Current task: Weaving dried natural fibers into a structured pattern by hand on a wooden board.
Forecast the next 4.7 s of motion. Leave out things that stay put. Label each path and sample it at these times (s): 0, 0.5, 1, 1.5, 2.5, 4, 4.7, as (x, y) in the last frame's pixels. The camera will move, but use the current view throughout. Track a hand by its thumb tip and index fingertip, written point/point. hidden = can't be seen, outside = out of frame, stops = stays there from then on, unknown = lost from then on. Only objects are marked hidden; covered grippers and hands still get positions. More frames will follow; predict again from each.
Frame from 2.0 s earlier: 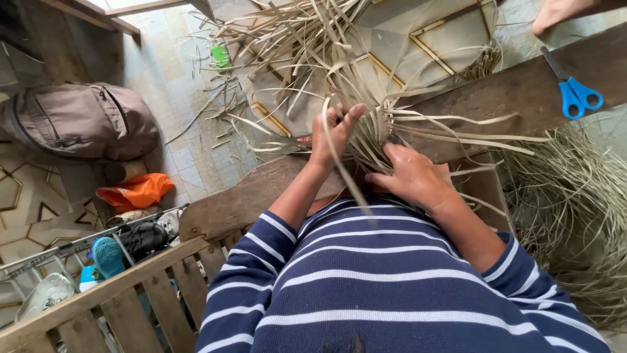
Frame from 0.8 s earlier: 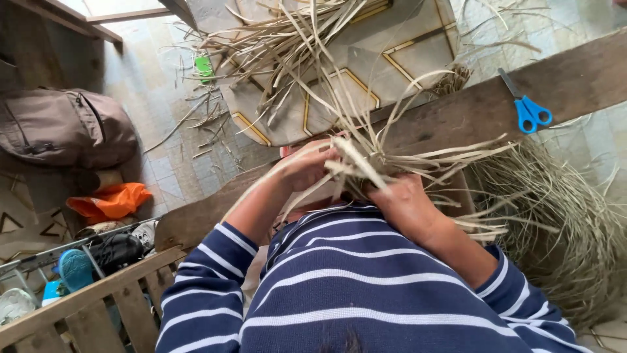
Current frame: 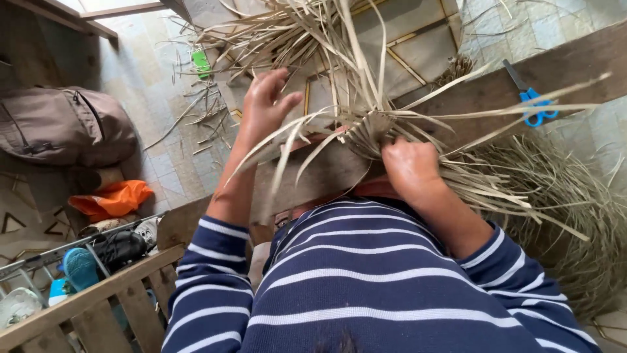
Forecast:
partly woven bundle of dried fiber strips: (372, 127) (372, 127) (368, 128) (362, 131) (375, 133) (360, 133) (362, 137)
left hand: (302, 99)/(285, 73) (361, 134)/(360, 103) (365, 93)/(351, 107) (383, 91)/(367, 104) (373, 139)/(372, 123) (353, 133)/(341, 113) (322, 135)/(347, 142)
right hand: (395, 155)/(392, 149) (375, 153)/(373, 149) (385, 176)/(391, 158) (371, 136)/(372, 119) (384, 131)/(377, 130) (373, 130)/(372, 102) (427, 135)/(432, 128)

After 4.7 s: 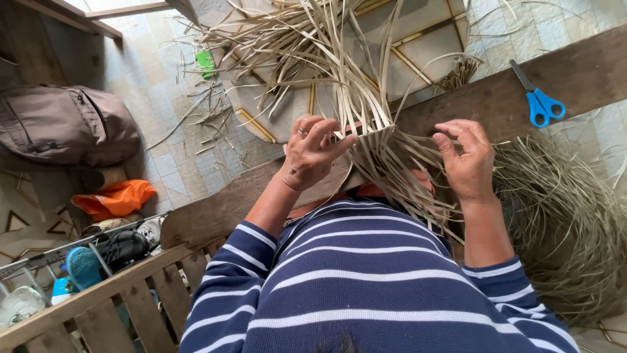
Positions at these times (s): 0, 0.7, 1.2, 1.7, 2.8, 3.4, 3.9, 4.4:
partly woven bundle of dried fiber strips: (368, 135) (377, 132) (380, 132) (383, 131) (374, 138) (389, 159) (363, 128) (358, 129)
left hand: (328, 134)/(353, 140) (363, 128)/(374, 134) (381, 128)/(381, 129) (387, 127)/(388, 126) (363, 174)/(342, 145) (399, 175)/(382, 142) (399, 142)/(405, 144) (398, 154)/(391, 148)
right hand: (434, 133)/(439, 126) (442, 138)/(444, 134) (441, 141)/(442, 137) (437, 143)/(438, 139) (406, 171)/(416, 168) (395, 193)/(417, 172) (374, 186)/(384, 162) (377, 122)/(387, 109)

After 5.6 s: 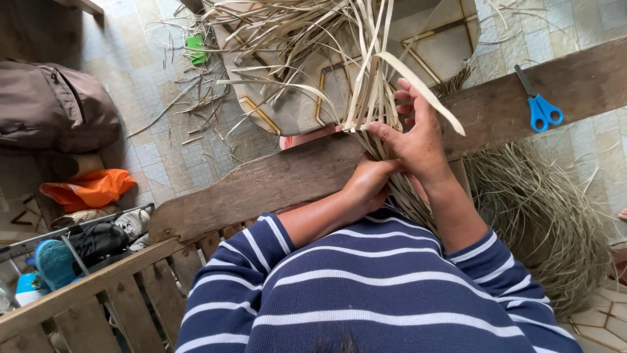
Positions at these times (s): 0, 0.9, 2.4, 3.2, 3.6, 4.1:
partly woven bundle of dried fiber strips: (366, 128) (369, 129) (367, 126) (382, 124) (391, 119) (410, 109)
left hand: (419, 159)/(404, 143) (425, 163)/(407, 143) (417, 160)/(401, 147) (420, 165)/(397, 148) (435, 166)/(404, 148) (414, 202)/(409, 155)
right hand: (368, 128)/(403, 83) (370, 128)/(402, 80) (365, 129)/(410, 70) (383, 151)/(398, 133) (385, 155)/(418, 148) (403, 152)/(412, 143)

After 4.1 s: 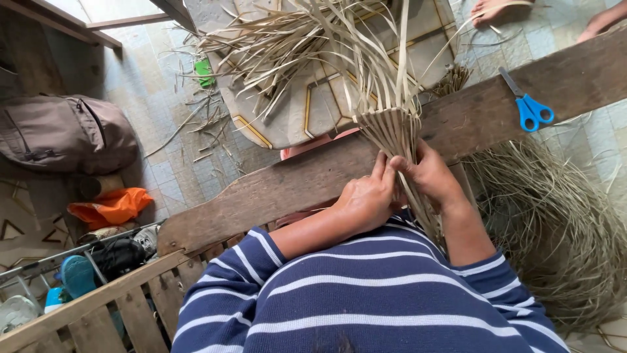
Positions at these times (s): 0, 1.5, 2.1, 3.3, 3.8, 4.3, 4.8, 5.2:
partly woven bundle of dried fiber strips: (387, 118) (393, 140) (392, 141) (379, 130) stops
left hand: (398, 207)/(391, 162) (381, 141)/(385, 146) (390, 144)/(396, 145) (356, 136)/(362, 136) (363, 132)/(367, 133) (371, 133)/(374, 133) stops
right hand: (381, 159)/(394, 150) (383, 176)/(396, 160) (383, 179)/(397, 165) (383, 182)/(384, 177) (384, 185)/(383, 176) (384, 188)/(382, 181) (381, 187)/(380, 179) (378, 188)/(377, 188)

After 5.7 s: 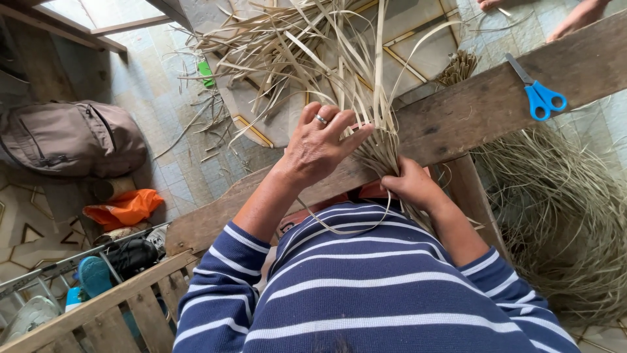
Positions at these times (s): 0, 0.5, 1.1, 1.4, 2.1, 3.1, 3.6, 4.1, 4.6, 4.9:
partly woven bundle of dried fiber strips: (377, 132) (377, 130) (378, 134) (385, 136) (371, 139) (373, 141) (370, 143) (360, 143) (357, 142) (366, 138)
left hand: (365, 132)/(366, 129) (342, 131)/(357, 129) (353, 139)/(354, 130) (351, 148)/(354, 136) (343, 147)/(340, 133) (345, 146)/(345, 137) (343, 149)/(341, 142) (341, 151)/(341, 145) (306, 144)/(316, 139) (307, 154)/(322, 157)
right hand: (382, 180)/(387, 184) (384, 175)/(383, 159) (387, 172)/(390, 145) (402, 169)/(411, 142) (379, 181)/(388, 153) (369, 184)/(382, 170) (381, 162)/(387, 136) (347, 148)/(351, 140) (371, 134)/(380, 129) (381, 126)/(391, 122)

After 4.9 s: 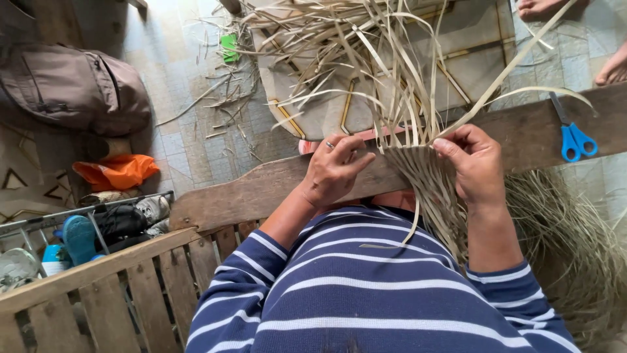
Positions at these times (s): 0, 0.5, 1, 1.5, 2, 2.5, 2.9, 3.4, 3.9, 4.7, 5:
partly woven bundle of dried fiber strips: (408, 148) (391, 152) (420, 137) stops
loose dried fiber strip: hidden hidden hidden hidden hidden (292, 31) (258, 67) (206, 114) (361, 162) (359, 139) (379, 133)
left hand: (355, 153)/(371, 159) (277, 84)/(292, 91) (259, 52)/(265, 49) (268, 62)/(263, 65) (249, 70)/(252, 70) (264, 50)/(259, 40) (217, 85)/(214, 93) (214, 167)/(219, 175) (314, 226)/(309, 226) (364, 132)/(369, 129) (365, 147)/(365, 141)
right hand: (431, 139)/(442, 137) (397, 148)/(403, 141) (475, 113)/(477, 115) (458, 33)/(462, 19) (403, 26)/outside (405, 34)/outside (407, 32)/outside (380, 50)/(383, 59) (381, 98)/(365, 133) (324, 197)/(326, 214) (385, 135)/(386, 125)

